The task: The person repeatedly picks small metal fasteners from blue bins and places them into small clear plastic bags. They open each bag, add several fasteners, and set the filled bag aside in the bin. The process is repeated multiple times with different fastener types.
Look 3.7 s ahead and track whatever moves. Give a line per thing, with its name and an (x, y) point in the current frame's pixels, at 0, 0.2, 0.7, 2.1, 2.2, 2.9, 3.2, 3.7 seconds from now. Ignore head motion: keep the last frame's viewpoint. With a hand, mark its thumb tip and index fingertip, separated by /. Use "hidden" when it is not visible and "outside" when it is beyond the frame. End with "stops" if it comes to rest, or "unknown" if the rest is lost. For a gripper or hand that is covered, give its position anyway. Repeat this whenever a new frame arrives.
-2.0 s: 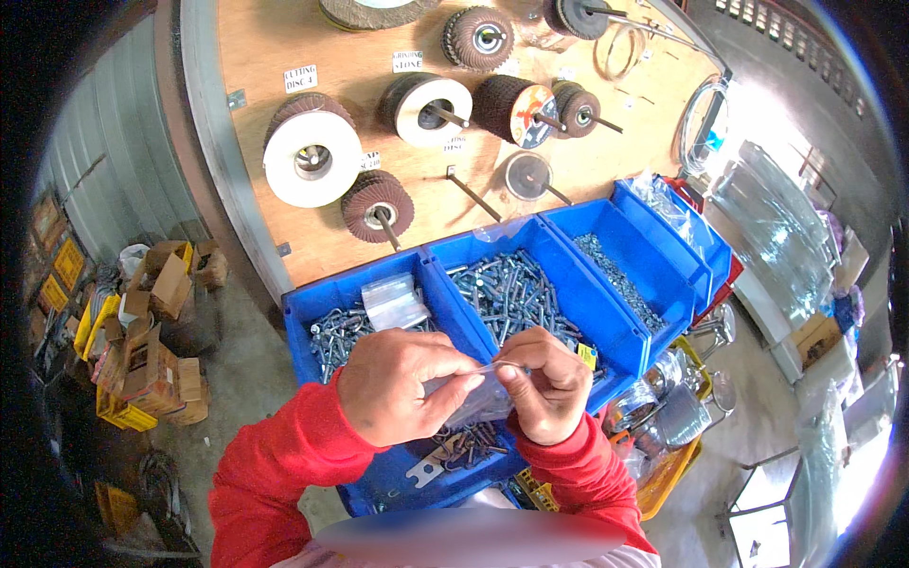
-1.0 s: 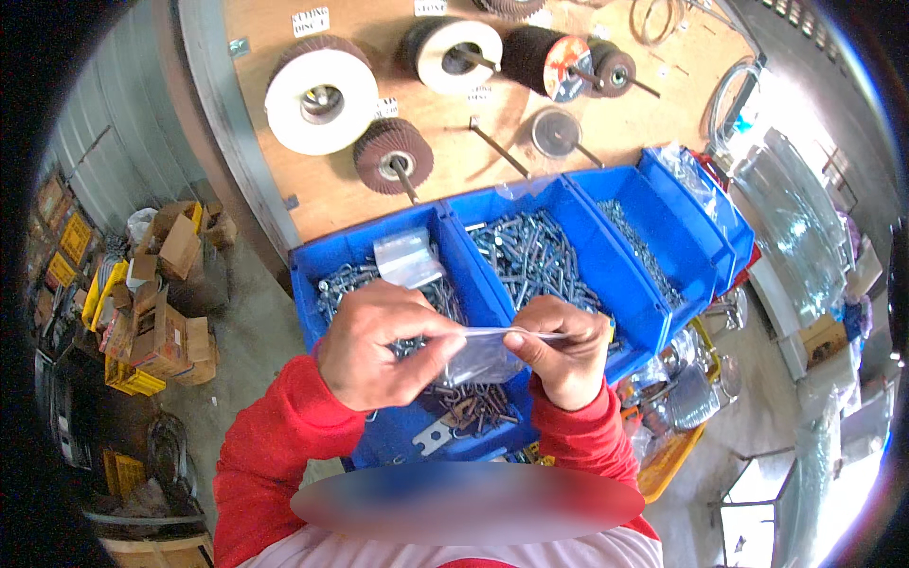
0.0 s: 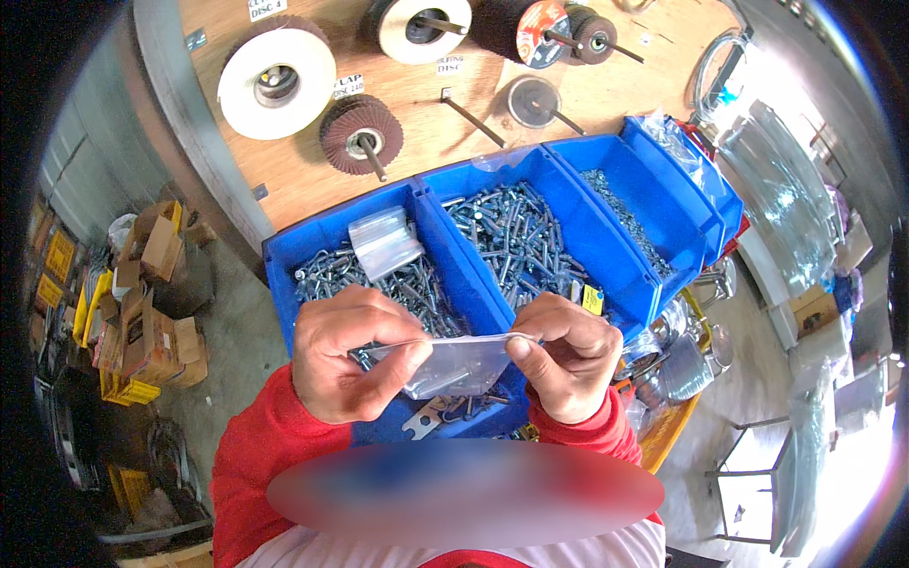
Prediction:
clear zip bag of fasteners: (459, 366) (466, 364) (671, 197) hidden hidden hidden hidden hidden
small clear zip bag: hidden hidden (394, 246) (421, 374) (405, 380) (416, 361) (426, 297) (393, 299)
left hand: (419, 345)/(415, 346) (410, 347)/(404, 349) (412, 274)/(398, 253) (398, 393)/(398, 399) (413, 403)/(409, 409) (391, 365)/(384, 368) (391, 318)/(406, 279) (367, 321)/(383, 300)
right hand: (505, 344)/(515, 344) (518, 352)/(526, 352) (710, 162)/(706, 165) (458, 342)/(468, 325) (441, 375)/(456, 368) (439, 378)/(457, 393) (430, 337)/(443, 352) (435, 365)/(438, 354)

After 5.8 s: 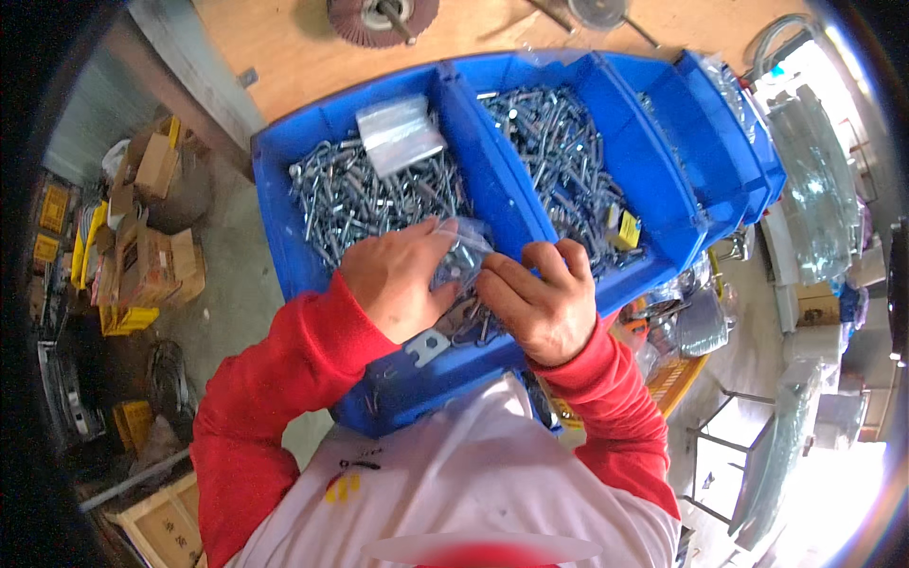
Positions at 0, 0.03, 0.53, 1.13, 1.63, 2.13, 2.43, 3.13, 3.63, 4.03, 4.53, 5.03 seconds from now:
small clear zip bag: (462, 253) (462, 256) (471, 301) (467, 299) (476, 292) (449, 296) (445, 289) (436, 292) (436, 293) (445, 295) (453, 296) (471, 289)
bunch of straight steel bolts: hidden hidden hidden (528, 210) (550, 266) (452, 290) hidden hidden hidden hidden hidden hidden
handful of small steel nuts: hidden hidden hidden hidden hidden hidden hidden hidden hidden (715, 226) (611, 273) (513, 266)
left hand: (445, 284)/(450, 226) (445, 287)/(449, 229) (441, 311)/(466, 295) (442, 312)/(465, 290) (461, 308)/(475, 283) (450, 309)/(478, 268) (433, 311)/(455, 269) (415, 310)/(430, 269) (416, 312)/(436, 274) (419, 311)/(440, 279) (436, 305)/(456, 275) (445, 308)/(467, 277)
right hand: (493, 303)/(484, 286) (495, 308)/(485, 291) (595, 232)/(596, 229) (529, 215)/(545, 210) (534, 277)/(534, 261) (474, 303)/(458, 281) (661, 215)/(660, 208) (617, 178)/(615, 160) (640, 197)/(641, 189) (732, 230)/(715, 208) (626, 254)/(591, 238) (490, 268)/(469, 246)

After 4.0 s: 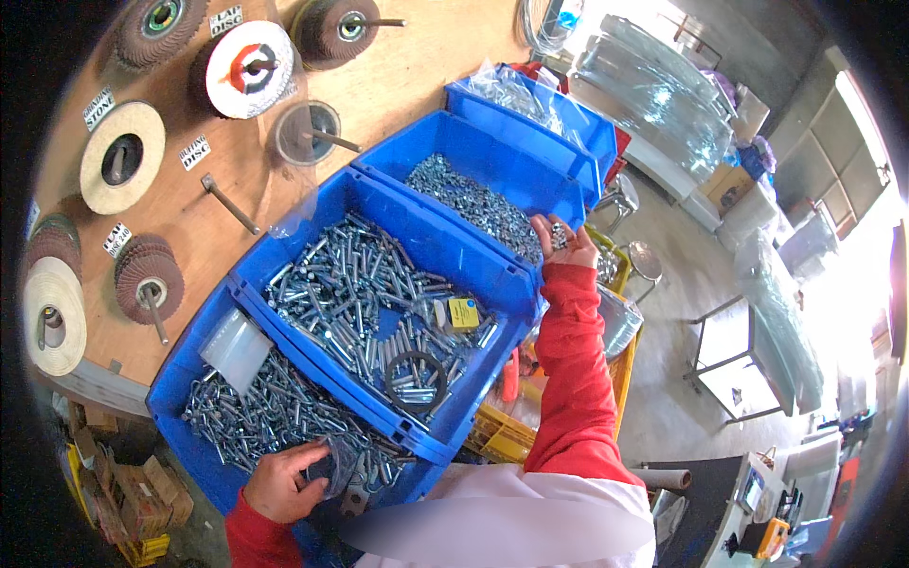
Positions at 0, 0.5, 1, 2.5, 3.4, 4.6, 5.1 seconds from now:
small clear zip bag: (334, 466) (337, 466) (345, 455) (345, 458) (325, 473) (316, 490) (327, 506)
handful of small steel nuts: (560, 234) (426, 399) (343, 441) hidden hidden hidden hidden
left hand: (321, 488)/(323, 455) (328, 479)/(330, 449) (336, 478)/(339, 446) (334, 485)/(336, 453) (310, 475)/(301, 476) (275, 497)/(279, 498) (315, 501)/(311, 505)
right hand: (579, 225)/(550, 217) (425, 380)/(396, 377) (329, 450)/(310, 437) (343, 446)/(320, 418) (326, 448)/(326, 443) (347, 455)/(354, 452) (332, 495)/(332, 491)

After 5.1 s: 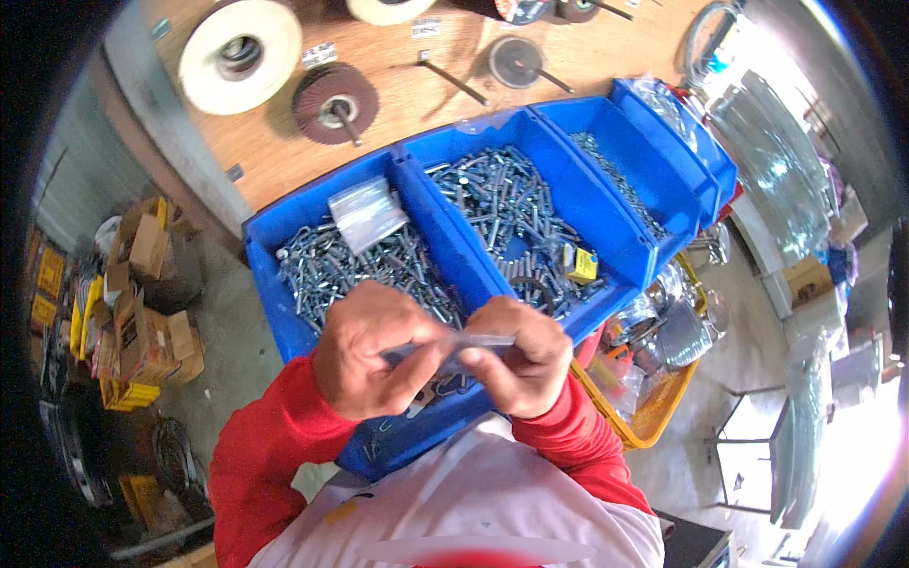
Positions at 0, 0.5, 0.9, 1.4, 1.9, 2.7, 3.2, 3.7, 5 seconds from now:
small clear zip bag: (454, 354) (460, 391) (614, 274) hidden hidden hidden hidden hidden hidden
small clear zip bag: hidden hidden hidden (378, 209) (422, 364) (382, 362) (390, 381) (421, 367) (395, 288)
left hand: (444, 344)/(438, 347) (435, 394)/(421, 393) (392, 265)/(378, 269) (367, 214)/(357, 221) (381, 349)/(397, 361) (362, 367)/(360, 386) (415, 381)/(401, 395) (394, 371)/(384, 377) (361, 299)/(377, 274)
right hand: (467, 342)/(470, 337) (484, 402)/(495, 398) (668, 241)/(673, 261) (713, 154)/(711, 158) (473, 311)/(470, 318) (429, 356)/(456, 347) (413, 408)/(411, 407) (446, 351)/(457, 364) (460, 369)/(479, 343)

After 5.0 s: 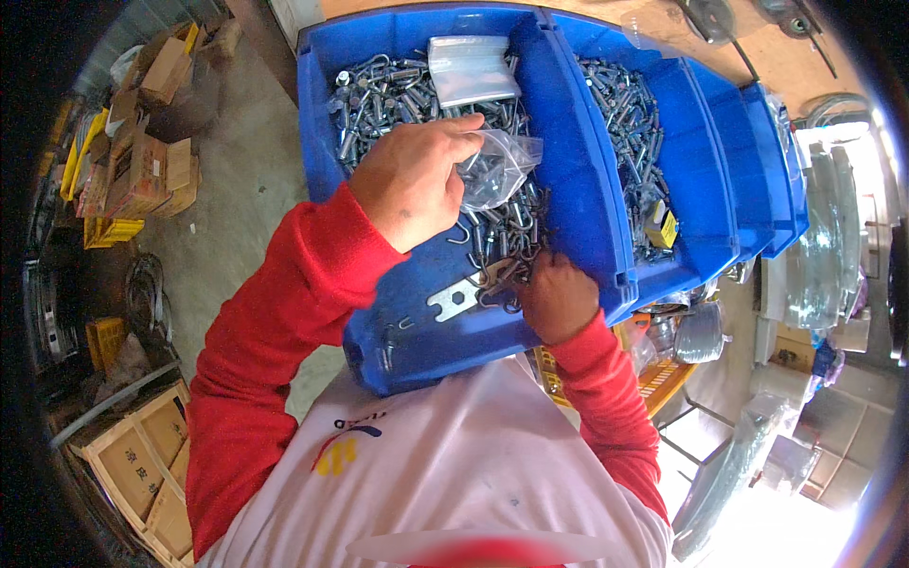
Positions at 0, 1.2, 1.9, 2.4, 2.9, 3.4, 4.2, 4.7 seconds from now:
small clear zip bag: (494, 168) (492, 157) (522, 216) (514, 239) (494, 226) (525, 261) (538, 260) (538, 247)
bunch of metal hook bolts: (523, 270) (539, 252) (575, 252) (593, 266) (504, 237) (528, 271) hidden hidden
bunch of straight steel bolts: hidden hidden hidden hidden hidden hidden (601, 140) (637, 236)
left hand: (444, 166)/(476, 142) (445, 161)/(468, 140) (498, 234)/(516, 197) (493, 249)/(514, 218) (495, 264)/(511, 224) (500, 260)/(504, 245) (505, 261)/(527, 246) (517, 267)/(530, 235)
right hand: (512, 282)/(543, 262) (523, 259)/(524, 257) (531, 254)/(548, 226) (590, 266)/(553, 231) (480, 256)/(490, 223) (548, 310)/(546, 287) (601, 150)/(609, 149) (651, 248)/(657, 230)

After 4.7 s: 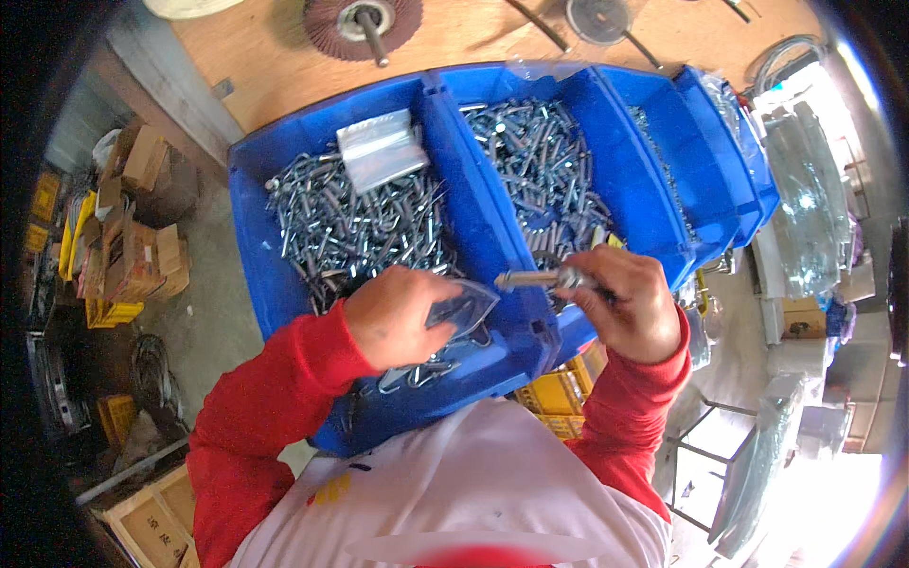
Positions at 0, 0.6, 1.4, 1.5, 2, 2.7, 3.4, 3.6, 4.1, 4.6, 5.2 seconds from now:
small clear zip bag: (462, 308) (449, 307) (409, 303) (403, 299) (400, 297) (404, 296) (455, 311) (453, 309) (461, 315) (452, 318) (434, 348)
bunch of straight steel bolts: (547, 280) (429, 319) hidden hidden hidden hidden hidden hidden hidden hidden hidden
handful of small steel nuts: hidden hidden hidden hidden (688, 243) (709, 252) (489, 305) hidden hidden hidden hidden
left hand: (443, 330)/(453, 297) (444, 331)/(450, 300) (399, 325)/(404, 286) (395, 325)/(399, 288) (388, 320)/(395, 286) (390, 315)/(396, 286) (442, 327)/(466, 291) (439, 321)/(454, 291) (442, 322)/(456, 301) (417, 336)/(409, 326) (429, 371)/(445, 282)
right hand: (565, 288)/(567, 268) (483, 314)/(491, 247) (626, 224)/(626, 214) (629, 232)/(625, 222) (697, 235)/(686, 222) (744, 261)/(732, 222) (538, 256)/(513, 240) (527, 276)/(485, 257) (496, 309)/(482, 294) (500, 318)/(494, 310) (487, 330)/(525, 300)

